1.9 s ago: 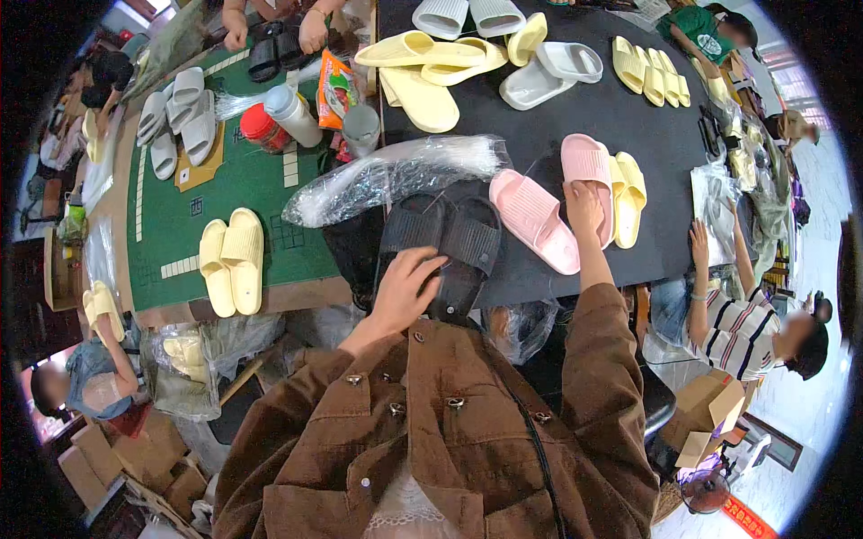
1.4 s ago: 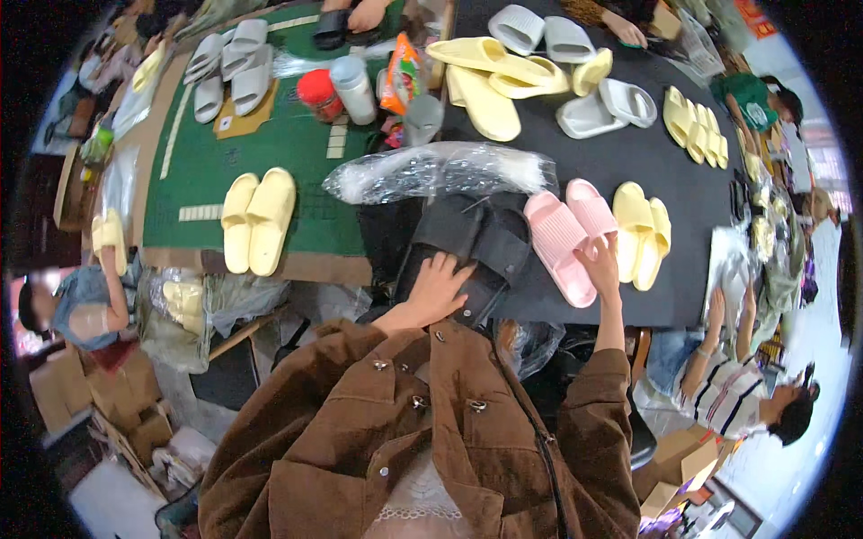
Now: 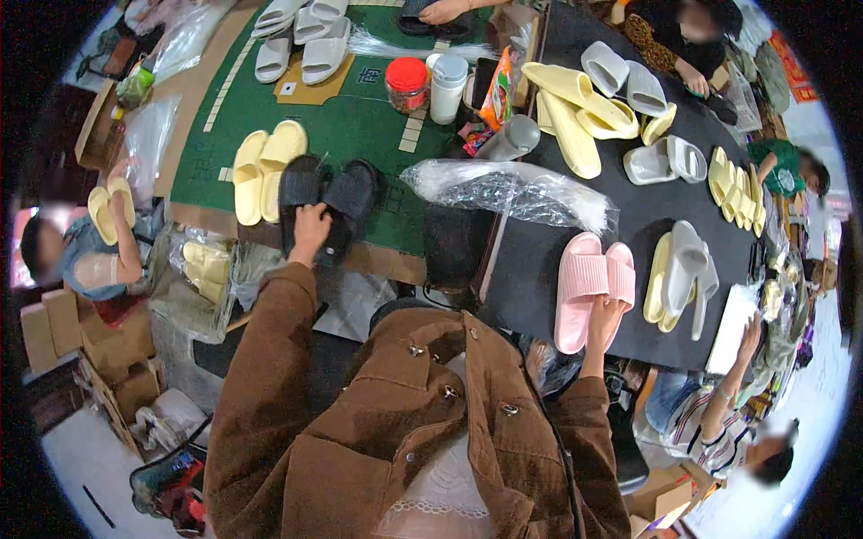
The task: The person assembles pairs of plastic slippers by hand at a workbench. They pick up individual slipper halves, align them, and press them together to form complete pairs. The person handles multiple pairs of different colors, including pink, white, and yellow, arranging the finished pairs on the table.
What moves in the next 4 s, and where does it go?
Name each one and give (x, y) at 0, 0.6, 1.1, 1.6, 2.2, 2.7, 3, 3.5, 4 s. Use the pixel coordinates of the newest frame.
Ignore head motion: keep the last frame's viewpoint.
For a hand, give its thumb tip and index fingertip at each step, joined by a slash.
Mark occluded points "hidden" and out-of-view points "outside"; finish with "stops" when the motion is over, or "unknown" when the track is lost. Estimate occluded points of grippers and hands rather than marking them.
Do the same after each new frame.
pair of black slippers: (326, 205) (279, 172) (285, 181) stops
pink slipper: (578, 291) (576, 290) (539, 292) (542, 270) stops
pink slipper: (616, 290) (611, 297) (580, 303) (573, 280) (585, 285) stops
thin clear plastic tie: hidden hidden hidden hidden hidden hidden (624, 298) (611, 323) (537, 323)
left hand: (326, 215)/(321, 204) (273, 188)/(272, 174) (392, 222)/(394, 205) (523, 284)/(540, 263) (547, 303)/(551, 301) (539, 284)/(544, 279) (531, 307)/(539, 300) (505, 279)/(510, 274) (524, 306)/(525, 303)
right hand: (602, 295)/(609, 299) (598, 291)/(609, 289) (568, 292)/(571, 293) (568, 300)/(577, 285) (655, 324)/(657, 306) (588, 306)/(581, 295) (606, 303)/(599, 289) (594, 327)/(587, 310) (563, 333)/(550, 330)

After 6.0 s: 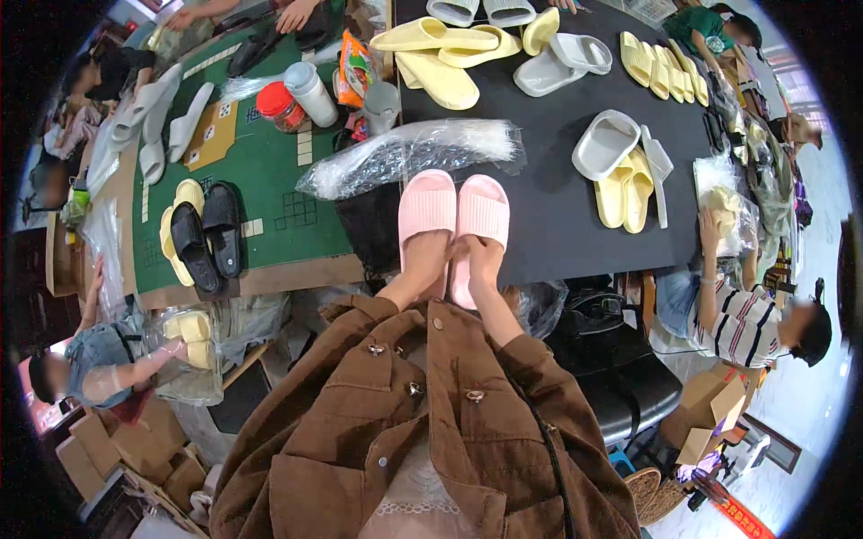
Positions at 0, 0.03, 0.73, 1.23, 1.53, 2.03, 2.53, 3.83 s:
thin clear plastic tie: hidden hidden (484, 228) (459, 202) (455, 202) (458, 215) (470, 191) (467, 196)
left hand: (461, 247)/(443, 240) (461, 247)/(443, 241) (463, 238)/(448, 246) (465, 242)/(450, 250) (463, 241)/(448, 247) (448, 264)/(446, 248) (466, 195)/(467, 179) (465, 202)/(461, 199)
right hand: (468, 237)/(462, 239) (468, 237)/(462, 239) (503, 214)/(497, 209) (461, 169)/(462, 169) (453, 174)/(448, 172) (474, 186)/(466, 180) (478, 198)/(473, 189) (475, 203)/(473, 193)

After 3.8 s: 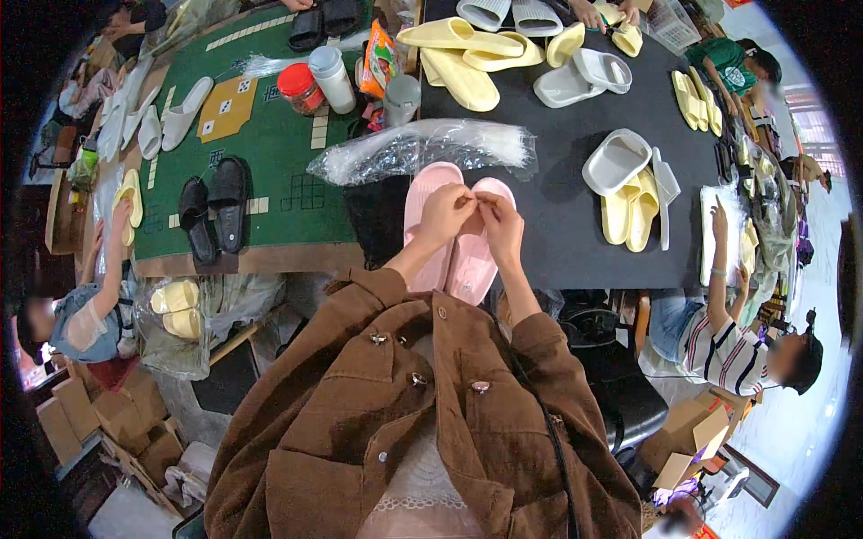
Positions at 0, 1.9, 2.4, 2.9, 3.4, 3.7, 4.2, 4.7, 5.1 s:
pink slipper: (430, 226) (437, 227) (454, 222) (444, 224) (389, 225) (310, 232) (267, 240) (227, 196) (229, 198)
pink slipper: (481, 243) (491, 247) (501, 247) (494, 245) (444, 225) (366, 224) (308, 224) (265, 181) (265, 180)
light gray slipper: (616, 162) (616, 162) (616, 162) (618, 161) (524, 249) (532, 228) (539, 239) (517, 264) (462, 235)
light gray slipper: (665, 191) (665, 191) (665, 191) (666, 195) (559, 178) (554, 180) (554, 180) (545, 219) (510, 222)
left hand: (474, 202)/(470, 199) (487, 222)/(488, 193) (466, 253)/(476, 237) (465, 267)/(473, 245) (421, 251)/(415, 239) (350, 245)/(341, 239) (305, 233)/(296, 227) (256, 199)/(248, 185) (334, 210)/(333, 192)
right hand: (483, 204)/(482, 194) (553, 167)/(550, 168) (644, 197)/(643, 203) (610, 194)/(610, 196) (565, 301)/(565, 284) (590, 246)/(586, 231) (571, 237)/(577, 202) (543, 254)/(553, 240) (488, 232)/(502, 232)

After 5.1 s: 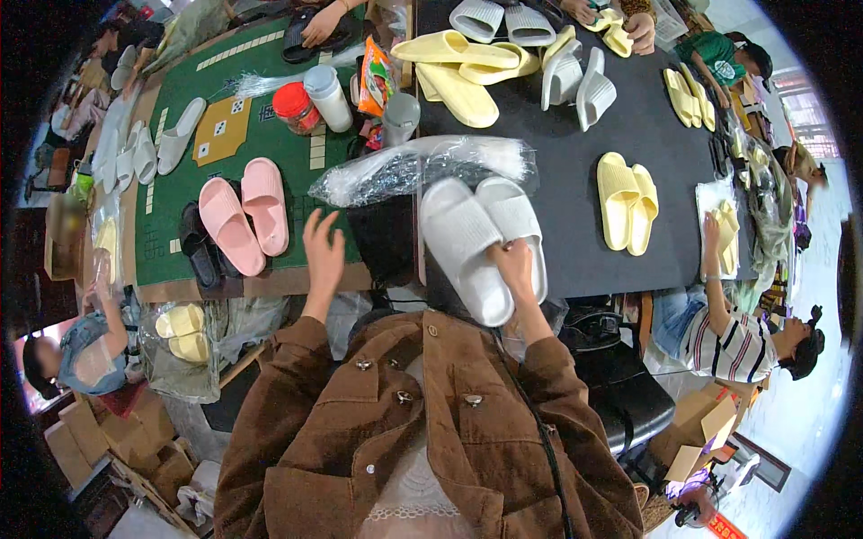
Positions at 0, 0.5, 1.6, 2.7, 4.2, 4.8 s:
light gray slipper: (467, 251) (452, 226) (450, 239) stops
thin clear plastic tie: hidden hidden hidden (518, 175) (502, 278) (460, 277)
left hand: (337, 232)/(335, 214) (457, 234)/(448, 195) (367, 206)/(385, 196) (469, 281)/(487, 247) (462, 276)/(476, 273) (390, 245)/(376, 235)
right hand: (492, 246)/(505, 245) (479, 237)/(486, 235) (552, 185)/(549, 176) (531, 166)/(530, 166) (538, 274)/(526, 260) (538, 281)/(540, 280)

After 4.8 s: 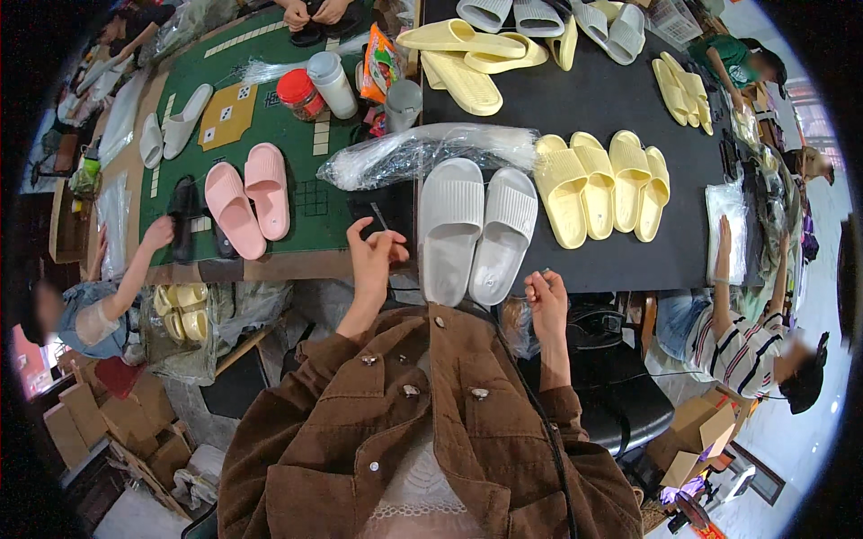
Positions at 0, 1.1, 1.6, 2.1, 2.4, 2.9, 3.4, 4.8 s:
light gray slipper: (450, 230) (449, 225) (445, 226) (429, 226) stops
light gray slipper: (503, 236) (504, 235) (501, 236) (481, 245) (485, 241) (484, 243) stops
thin clear plastic tie: (458, 267) hidden hidden hidden hidden hidden hidden (476, 194)
left hand: (388, 232)/(375, 222) (479, 265)/(452, 236) (483, 246)/(474, 243) (468, 256)/(449, 239) (466, 275)/(451, 233) (470, 245)/(450, 232) (473, 232)/(449, 235) (460, 247)/(444, 238)
right hand: (539, 275)/(541, 274) (481, 214)/(488, 211) (474, 209)/(480, 214) (483, 220)/(465, 225) (487, 219)/(478, 216) (486, 233)/(476, 228) (493, 193)/(499, 202) (492, 169)/(493, 176)

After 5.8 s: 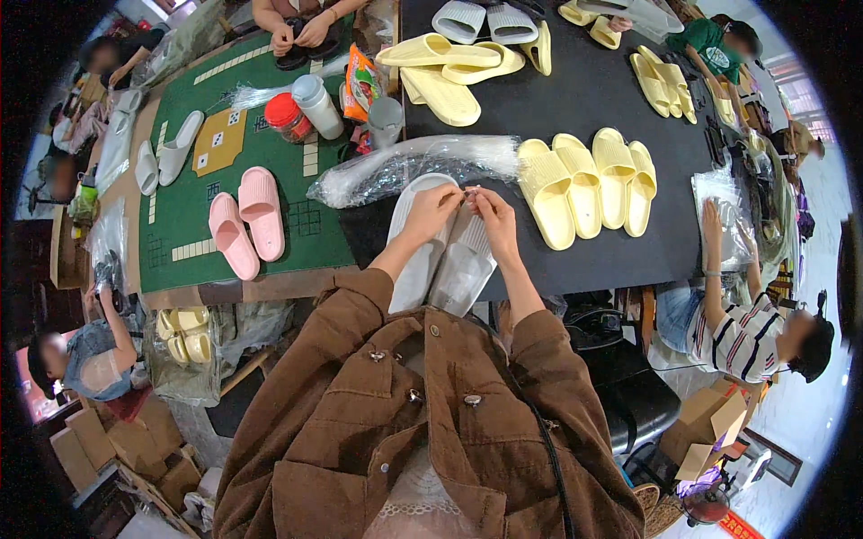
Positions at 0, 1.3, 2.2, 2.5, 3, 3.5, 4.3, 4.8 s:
light gray slipper: (419, 243) (419, 243) (419, 243) (419, 243) (419, 243) (415, 239) (350, 253) (344, 265)
light gray slipper: (465, 256) (465, 256) (465, 256) (465, 256) (465, 256) (470, 254) (399, 254) (384, 259)
left hand: (458, 196)/(459, 195) (455, 200)/(455, 195) (457, 208)/(455, 204) (458, 209)/(456, 203) (460, 220)/(462, 207) (454, 239)/(462, 220) (365, 265)/(345, 241) (352, 272)/(349, 256)
right hand: (477, 197)/(470, 188) (464, 202)/(463, 200) (470, 197)/(487, 182) (466, 201)/(467, 197) (545, 189)/(538, 188) (644, 200)/(641, 192) (569, 130)/(565, 130) (549, 74)/(543, 71)

